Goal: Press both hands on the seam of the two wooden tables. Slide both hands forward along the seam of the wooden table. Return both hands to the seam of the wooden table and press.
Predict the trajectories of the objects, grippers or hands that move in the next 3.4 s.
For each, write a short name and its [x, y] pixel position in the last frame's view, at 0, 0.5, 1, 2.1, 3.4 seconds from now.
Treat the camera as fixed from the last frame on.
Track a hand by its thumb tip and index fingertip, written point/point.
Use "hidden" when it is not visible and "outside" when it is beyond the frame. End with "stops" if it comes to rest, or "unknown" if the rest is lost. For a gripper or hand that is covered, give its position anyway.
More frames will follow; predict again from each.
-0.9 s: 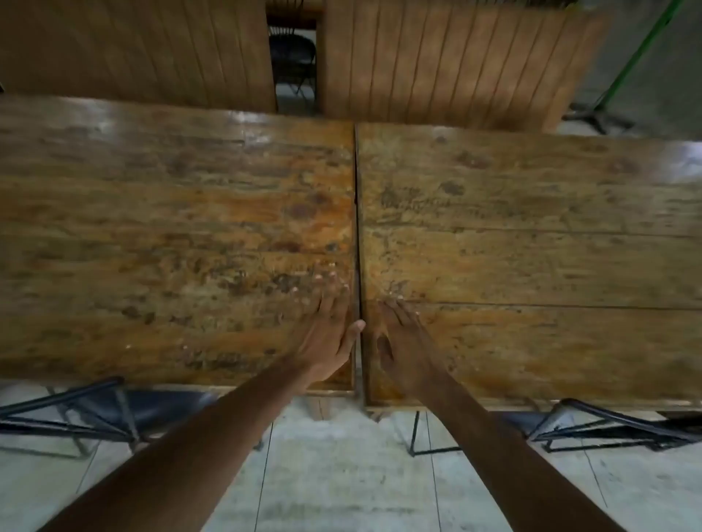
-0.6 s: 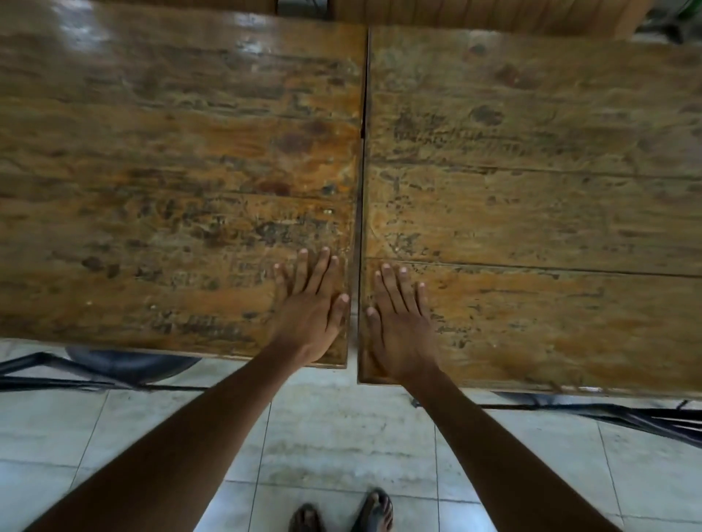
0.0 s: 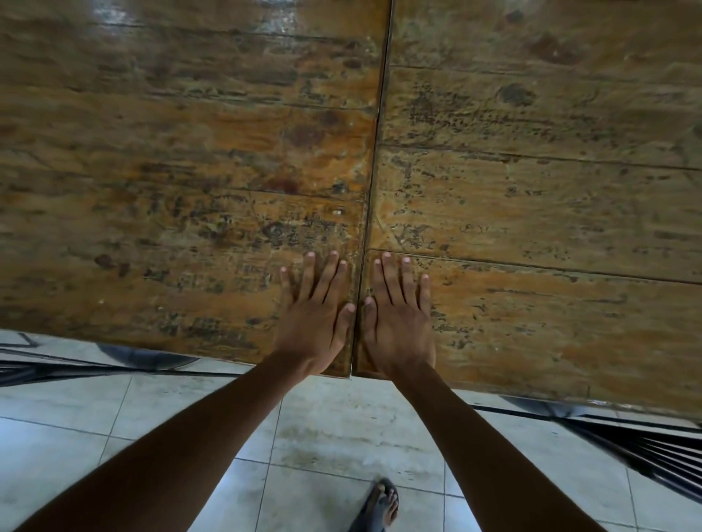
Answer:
left hand: [349, 303]/[341, 264] [340, 303]/[335, 253] outside outside outside
right hand: [372, 298]/[383, 261] [338, 305]/[355, 254] outside outside outside

